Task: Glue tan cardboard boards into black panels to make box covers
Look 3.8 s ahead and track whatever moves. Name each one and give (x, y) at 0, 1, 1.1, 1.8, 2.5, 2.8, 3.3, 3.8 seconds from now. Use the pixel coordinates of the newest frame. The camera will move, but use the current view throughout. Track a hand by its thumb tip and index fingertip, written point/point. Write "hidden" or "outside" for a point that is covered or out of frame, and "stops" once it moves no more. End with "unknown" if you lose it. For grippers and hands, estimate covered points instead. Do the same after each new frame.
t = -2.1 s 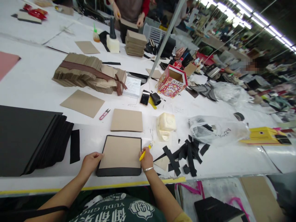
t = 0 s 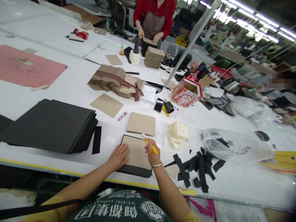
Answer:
yellow glue brush: (150, 145) (165, 160) (168, 163) (164, 153) (183, 169) (182, 169) (173, 167) (177, 170)
left hand: (128, 158)/(130, 149) (129, 162)/(130, 154) (129, 162)/(131, 154) (129, 161)/(130, 153) (130, 161)/(130, 154) (130, 162)/(130, 154) (129, 162)/(129, 154) (136, 161)/(136, 153)
right hand: (149, 144)/(147, 141) (164, 158)/(162, 155) (166, 161)/(165, 157) (162, 150)/(160, 150) (182, 170)/(180, 166) (179, 167)/(178, 166) (171, 166)/(171, 164) (176, 167)/(175, 165)

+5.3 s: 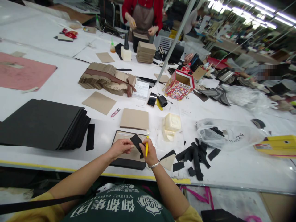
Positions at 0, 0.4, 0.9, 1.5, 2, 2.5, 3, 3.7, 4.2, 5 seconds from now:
yellow glue brush: (147, 146) (150, 146) (154, 147) (159, 149) (164, 154) (149, 149) (149, 137) (147, 137) (147, 137) (154, 149)
black fabric strip: (138, 143) (140, 143) (143, 145) (147, 146) (148, 152) (131, 148) (131, 137) (130, 136) (131, 136) (134, 137)
black fabric strip: hidden hidden hidden (151, 149) (158, 158) (162, 160) stops
left hand: (134, 145)/(133, 145) (135, 142)/(135, 142) (139, 144)/(140, 144) (141, 143)/(139, 144) (135, 150)/(133, 146) (120, 141)/(118, 140) (118, 134)/(117, 138) (119, 133)/(116, 138) (119, 133)/(117, 138) (107, 142)/(108, 133)

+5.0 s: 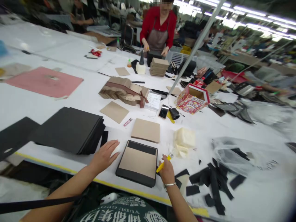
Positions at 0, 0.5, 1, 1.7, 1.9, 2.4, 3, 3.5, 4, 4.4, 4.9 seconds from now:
yellow glue brush: (163, 164) (158, 160) (155, 171) (164, 164) (170, 143) (143, 125) (144, 115) (166, 122) (162, 150) (176, 156) (171, 153)
black panel: (66, 128) (64, 128) (103, 146) (136, 161) stops
tan cardboard board: (146, 130) (146, 130) (146, 130) (146, 130) (146, 130) (146, 130) (146, 130) (146, 130) (146, 130) (144, 129) (151, 117)
left hand: (117, 153)/(119, 143) (42, 125)/(23, 122) (93, 154)/(91, 148) (122, 153)/(120, 145) (136, 149)/(137, 141) (151, 145)/(149, 136) (151, 145)/(149, 136) (150, 145)/(149, 137) (150, 142)/(149, 138) (149, 138)/(148, 134) (146, 123)/(147, 123)
right hand: (157, 159)/(158, 153) (152, 160)/(153, 153) (149, 169)/(151, 164) (161, 161)/(163, 156) (167, 141)/(165, 139) (143, 123)/(142, 124) (144, 113)/(144, 117) (164, 120)/(163, 122) (159, 149)/(158, 145) (174, 155)/(173, 149) (166, 150)/(165, 148)

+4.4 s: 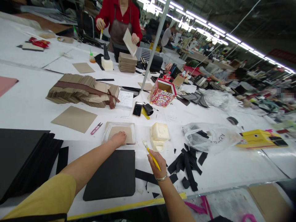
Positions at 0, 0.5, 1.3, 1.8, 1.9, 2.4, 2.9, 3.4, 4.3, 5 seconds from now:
yellow glue brush: (152, 157) (146, 155) (142, 164) (140, 169) (139, 169) (137, 166) (137, 167) (136, 166) (136, 165) (136, 163)
tan cardboard board: (119, 133) (122, 119) (115, 144) (113, 170) (113, 169) (112, 168) (112, 167) (111, 167) (112, 167) (113, 166)
left hand: (125, 143)/(124, 137) (115, 128)/(116, 127) (97, 155)/(98, 153) (88, 179)/(86, 188) (88, 180)/(84, 190) (89, 177)/(83, 187) (92, 177)/(84, 188) (92, 176)/(84, 186) stops
right hand: (150, 157)/(148, 150) (141, 154)/(141, 151) unknown

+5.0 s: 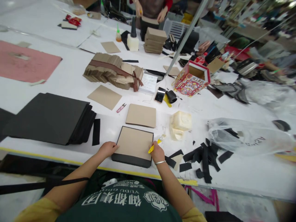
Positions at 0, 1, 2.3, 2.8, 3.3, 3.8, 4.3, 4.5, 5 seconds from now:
yellow glue brush: (155, 146) (144, 129) (161, 155) (158, 152) (156, 142) (155, 134) (155, 134) (155, 134) (147, 142)
black fabric strip: (169, 162) (169, 162) (168, 162) (149, 157) (137, 141) (136, 133) (137, 133) (137, 133) (137, 136)
left hand: (119, 146)/(113, 151) (131, 152)/(135, 145) (132, 153)/(134, 146) (147, 153)/(147, 152) (125, 136)/(124, 136) (125, 129)/(122, 132) (125, 129)/(122, 133) (125, 129)/(122, 133) (133, 146)/(135, 135)
right hand: (150, 147)/(152, 146) (142, 127)/(140, 127) (158, 160)/(156, 157) (151, 155)/(153, 150) (149, 146)/(152, 141) (151, 135)/(153, 132) (151, 135)/(153, 132) (150, 135)/(153, 132) (144, 145)/(142, 141)

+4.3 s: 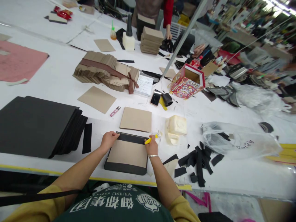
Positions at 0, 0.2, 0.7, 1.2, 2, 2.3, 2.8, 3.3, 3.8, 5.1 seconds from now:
yellow glue brush: (151, 139) (150, 139) (142, 148) (170, 173) (191, 173) (195, 174) (225, 188) (193, 192) (199, 134) (200, 121)
translucent plastic sheet: (170, 167) (170, 167) (170, 167) (169, 171) (171, 166) (176, 165) (196, 174) (171, 189) (161, 152) (157, 135)
short black fabric strip: hidden hidden (168, 162) (168, 162) (161, 172) (169, 172) (174, 180) (223, 219) (223, 219) hidden
left hand: (119, 134)/(116, 138) (119, 134)/(116, 138) (128, 152)/(130, 141) (120, 160)/(123, 150) (157, 180)/(157, 159) (169, 176)/(167, 153) (164, 173)/(161, 161) (175, 191)/(170, 187) (162, 154)/(158, 150) (160, 133)/(159, 130)
right hand: (146, 140)/(149, 137) (146, 140)/(148, 137) (139, 151)/(137, 146) (167, 179)/(165, 171) (183, 170)/(184, 168) (188, 170)/(190, 168) (216, 182)/(216, 180) (187, 189)/(186, 186) (185, 136)/(195, 131) (183, 125)/(197, 117)

